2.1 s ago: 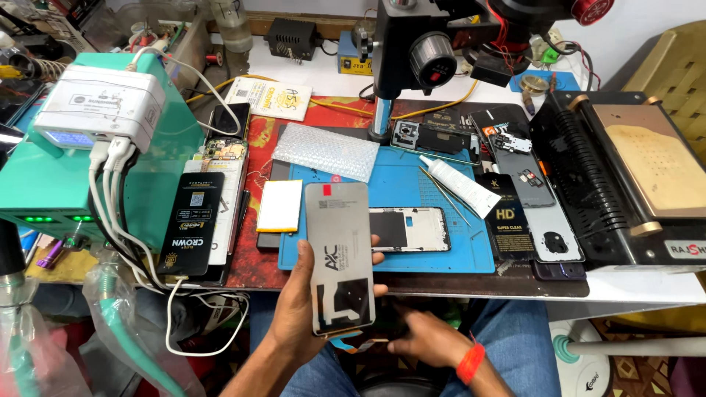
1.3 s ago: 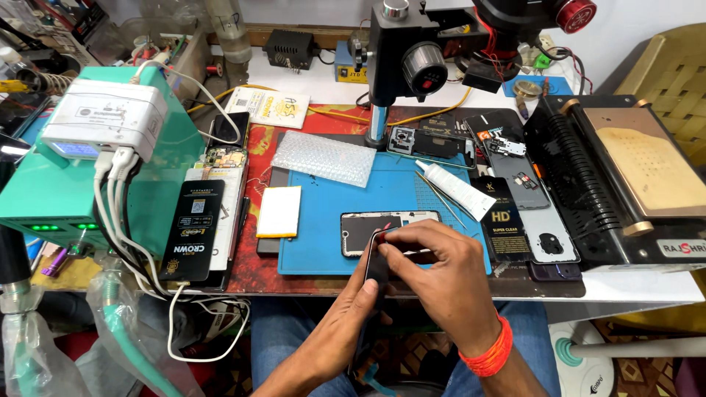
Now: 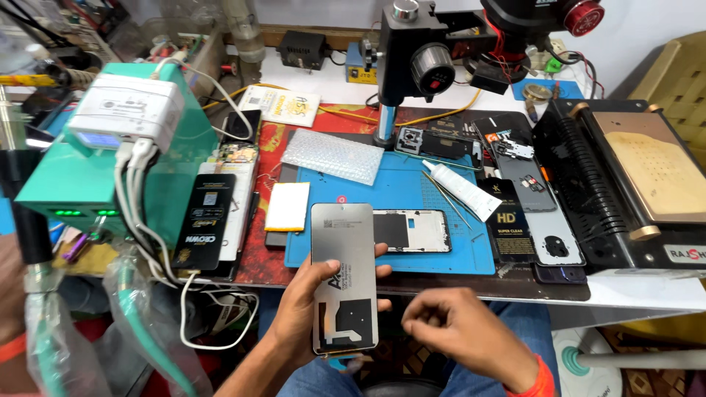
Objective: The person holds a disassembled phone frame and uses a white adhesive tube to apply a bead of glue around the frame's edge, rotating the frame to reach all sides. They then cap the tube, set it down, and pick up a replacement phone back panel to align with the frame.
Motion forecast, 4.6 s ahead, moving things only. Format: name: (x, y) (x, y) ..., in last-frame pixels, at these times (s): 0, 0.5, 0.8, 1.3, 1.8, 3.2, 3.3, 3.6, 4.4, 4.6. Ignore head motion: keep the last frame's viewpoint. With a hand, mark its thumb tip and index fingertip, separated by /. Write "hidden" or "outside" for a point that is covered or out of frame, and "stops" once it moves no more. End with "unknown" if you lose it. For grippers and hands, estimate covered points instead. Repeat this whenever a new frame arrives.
silver phone display panel with flex cable: (343, 277) (306, 313) (307, 318) (310, 315) (310, 320) (302, 330) stops
small blue protective film strip: (339, 364) hidden hidden hidden hidden (269, 386) hidden hidden hidden hidden
left hand: (336, 256)/(355, 234) (305, 292)/(316, 281) (303, 301)/(305, 286) (306, 302)/(298, 286) (311, 364)/(277, 310) outside/(257, 347) outside/(257, 344) outside/(259, 337) (277, 393)/(264, 327) (278, 394)/(265, 328)
right hand: (409, 325)/(409, 326) (376, 339)/(371, 326) (347, 315)/(344, 308) (327, 311)/(328, 296) (327, 318)/(330, 292) (283, 395)/(280, 381) outside/(277, 383) (280, 390)/(276, 378) (291, 379)/(285, 374) (290, 385)/(286, 378)

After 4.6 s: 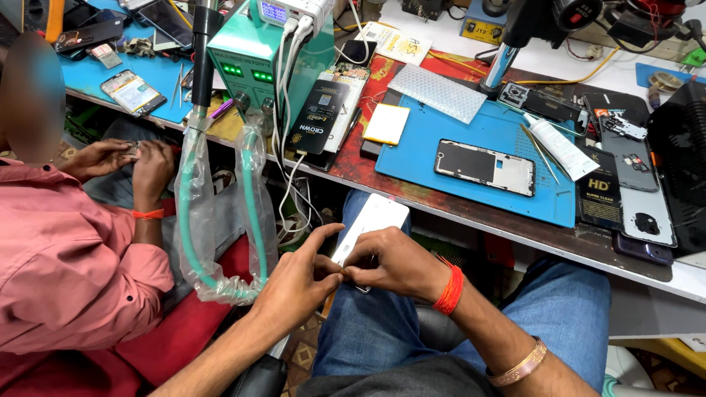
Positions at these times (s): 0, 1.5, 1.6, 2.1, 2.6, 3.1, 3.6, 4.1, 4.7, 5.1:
small blue protective film strip: hidden hidden hidden (344, 265) (350, 270) (386, 253) hidden hidden hidden hidden
left hand: (339, 279)/(340, 225) (339, 279)/(338, 225) (339, 280)/(339, 226) (336, 288)/(343, 238) (326, 307)/(342, 267) (325, 312)/(343, 284) (328, 297)/(347, 274) (330, 296)/(349, 272) (333, 292)/(350, 269) (345, 264)/(346, 256)
right hand: (350, 275)/(347, 270) (348, 267)/(345, 269) (349, 267)/(346, 269) (351, 260)/(358, 259) (360, 262)/(368, 258) (398, 248)/(408, 247) (465, 255)/(458, 235) (458, 242)/(453, 233) (453, 255)/(450, 232) (349, 295)/(351, 255)

